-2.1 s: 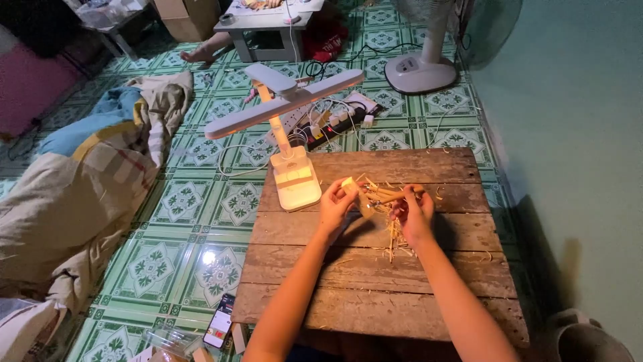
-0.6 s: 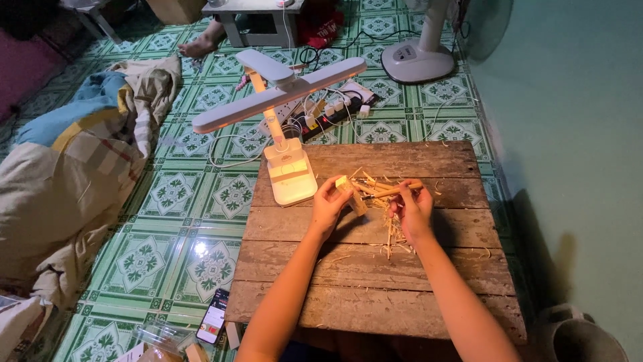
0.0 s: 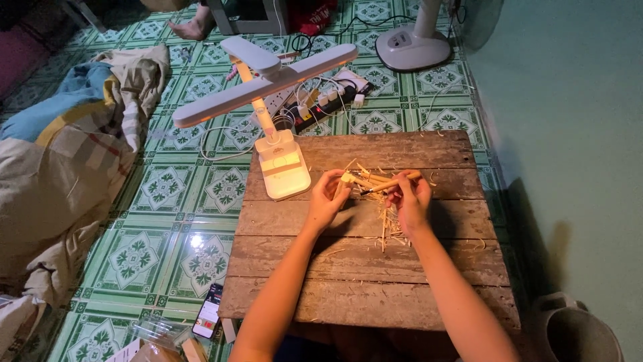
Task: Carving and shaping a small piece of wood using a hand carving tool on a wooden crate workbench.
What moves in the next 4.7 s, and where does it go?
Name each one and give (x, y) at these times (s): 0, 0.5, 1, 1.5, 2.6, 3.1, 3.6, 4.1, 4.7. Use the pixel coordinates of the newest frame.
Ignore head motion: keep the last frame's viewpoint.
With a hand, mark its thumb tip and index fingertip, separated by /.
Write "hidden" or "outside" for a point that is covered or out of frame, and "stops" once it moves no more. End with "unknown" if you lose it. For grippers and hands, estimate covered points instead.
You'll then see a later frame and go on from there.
small pale wood block: (345, 183) (348, 184) (350, 186) (352, 192) (347, 206) (348, 210) (350, 210) (349, 211) (345, 208)
wooden-handled carving tool: (393, 182) (396, 180) (394, 181) (398, 179) (373, 168) (357, 165) (351, 169) stops
left hand: (353, 192)/(345, 171) (351, 189)/(351, 174) (351, 188)/(355, 180) (354, 197)/(356, 184) (351, 217)/(347, 197) (350, 221)/(347, 206) (350, 222)/(349, 207) (351, 222)/(349, 208) (340, 188)/(337, 175)
right hand: (401, 172)/(402, 175) (403, 172)/(405, 174) (403, 172)/(403, 174) (401, 175)/(402, 177) (386, 196)/(391, 193) (384, 201)/(389, 196) (395, 186)/(396, 183) (390, 195)/(394, 187) (387, 187)/(392, 183)

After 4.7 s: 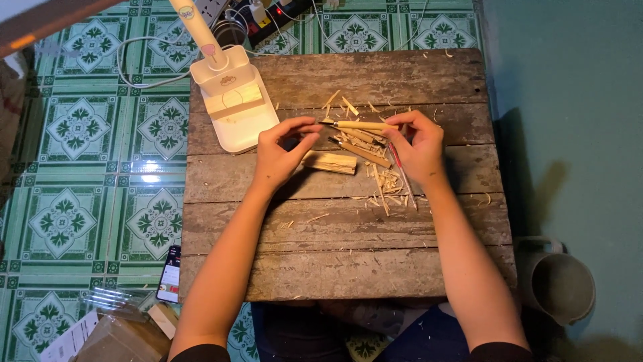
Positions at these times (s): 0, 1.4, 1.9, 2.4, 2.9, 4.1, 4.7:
wooden-handled carving tool: (362, 125) (375, 120) stops
wooden-handled carving tool: (361, 136) (361, 136) (379, 127) (385, 122) (385, 137) (379, 146) (389, 155)
left hand: (321, 136)/(317, 118) (320, 138)/(322, 137) (327, 158)/(328, 144) (330, 169)/(328, 155) (332, 175)/(332, 153) (319, 154)/(323, 126) (349, 178)/(325, 117)
right hand: (380, 130)/(386, 125) (391, 129)/(391, 120) (385, 133)/(388, 126) (369, 137)/(371, 129) (359, 146)/(369, 138) (368, 142)/(366, 138) (372, 158)/(369, 153)

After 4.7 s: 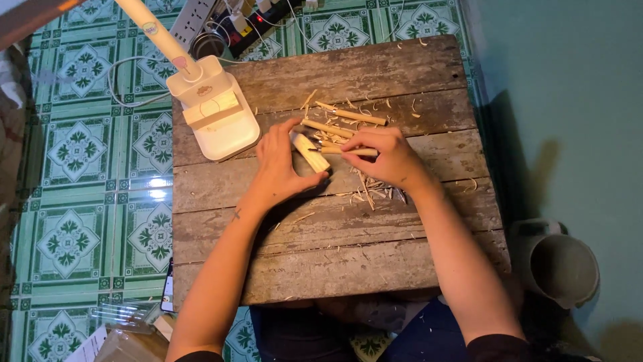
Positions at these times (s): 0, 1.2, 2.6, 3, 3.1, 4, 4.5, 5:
wooden-handled carving tool: (346, 151) (333, 175) (332, 175) (329, 173) (328, 172) (331, 176) (330, 174) (329, 170)
right hand: (347, 154)/(343, 151) (337, 186)/(330, 166) (340, 191)/(337, 169) (340, 192)/(335, 167) (338, 190)/(333, 166) (340, 193)/(339, 171) (340, 194)/(338, 171) (338, 188)/(335, 165)

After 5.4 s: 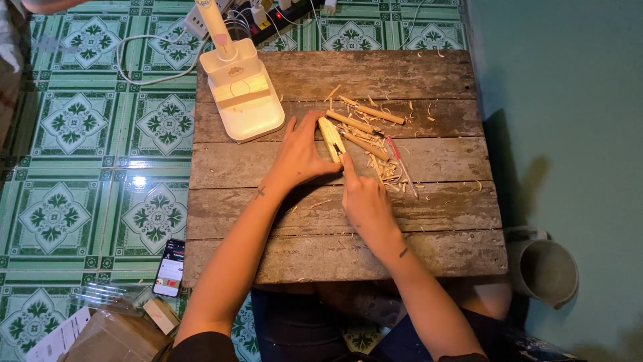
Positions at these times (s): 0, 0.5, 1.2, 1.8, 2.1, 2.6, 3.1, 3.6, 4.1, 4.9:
wooden-handled carving tool: (343, 160) (337, 149) (333, 145) (333, 145) (336, 143) (340, 134) (344, 126) (342, 134) hidden hidden
right hand: (348, 176)/(347, 154) (342, 167)/(342, 144) (341, 166)/(339, 139) (340, 165)/(336, 140) (341, 154)/(338, 136) (353, 143)/(350, 137) (341, 139)/(341, 119) (334, 139)/(335, 134) (335, 131)/(339, 132) (366, 165)/(357, 145)

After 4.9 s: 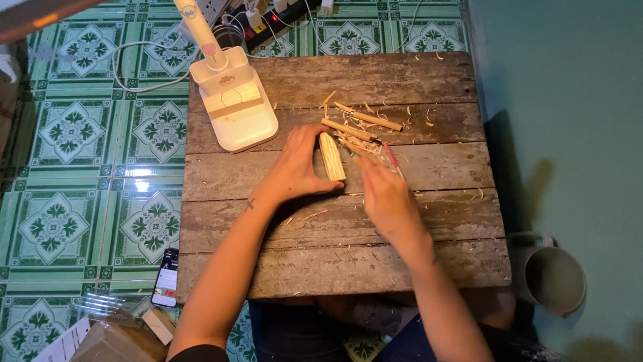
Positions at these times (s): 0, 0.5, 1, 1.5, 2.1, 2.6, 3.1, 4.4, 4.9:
wooden-handled carving tool: hidden (347, 185) (345, 184) (345, 183) (344, 181) (341, 176) (340, 173) (344, 174) (347, 183)
right hand: (364, 174)/(354, 153) (352, 194)/(353, 176) (349, 195)/(350, 176) (350, 194)/(352, 175) (347, 195)/(351, 176) (347, 194)/(350, 175) (344, 187)/(348, 170) (349, 187)/(352, 168) (351, 194)/(354, 178)

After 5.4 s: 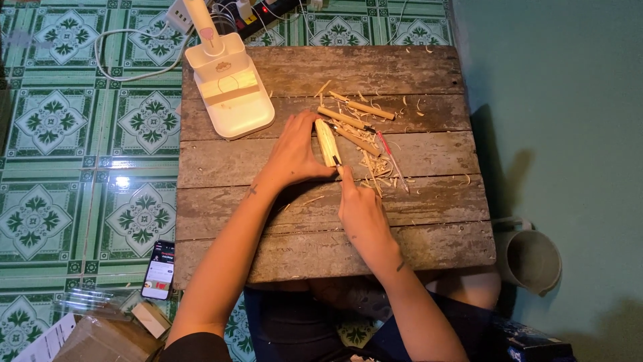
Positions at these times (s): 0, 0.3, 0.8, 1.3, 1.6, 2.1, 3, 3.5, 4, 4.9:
small pale wood block: (327, 143) (327, 142) (326, 142) (326, 140) (327, 141) (326, 141) (325, 140) (323, 141) (322, 141) (324, 130)
wooden-handled carving tool: (341, 170) (340, 169) (339, 167) (340, 168) (343, 171) (346, 173) (343, 170) (339, 166) (337, 164) (345, 127)
left hand: (331, 173)/(320, 117) (331, 173)/(320, 118) (332, 172)/(320, 116) (331, 172)/(317, 117) (332, 172)/(319, 115) (333, 172)/(320, 117) (331, 172)/(318, 117) (329, 172)/(316, 116) (329, 173)/(316, 116) (334, 162)/(317, 92)
right hand: (345, 184)/(348, 166) (344, 184)/(347, 165) (340, 183)/(345, 164) (345, 180)/(346, 161) (349, 183)/(351, 165) (350, 185)/(351, 165) (351, 178)/(350, 166) (343, 180)/(344, 162) (343, 178)/(344, 158) (336, 143)/(338, 128)

